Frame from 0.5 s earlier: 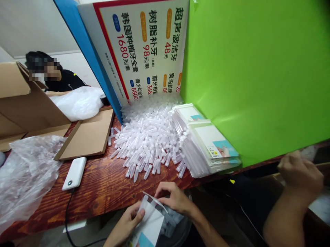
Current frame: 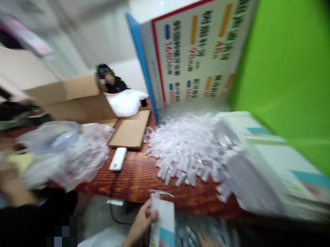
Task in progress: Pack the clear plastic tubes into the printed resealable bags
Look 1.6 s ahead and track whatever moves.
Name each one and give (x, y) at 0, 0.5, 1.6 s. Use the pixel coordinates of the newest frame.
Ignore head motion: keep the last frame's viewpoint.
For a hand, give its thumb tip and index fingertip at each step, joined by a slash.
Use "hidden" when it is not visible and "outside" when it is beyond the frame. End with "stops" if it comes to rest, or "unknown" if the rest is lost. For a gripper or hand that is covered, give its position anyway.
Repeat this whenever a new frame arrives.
printed resealable bag: (163, 225) (165, 223) (174, 231)
clear plastic tube: hidden (191, 199) (174, 208)
left hand: (155, 211)/(159, 200) (161, 218)/(161, 196) (175, 196)/(176, 196)

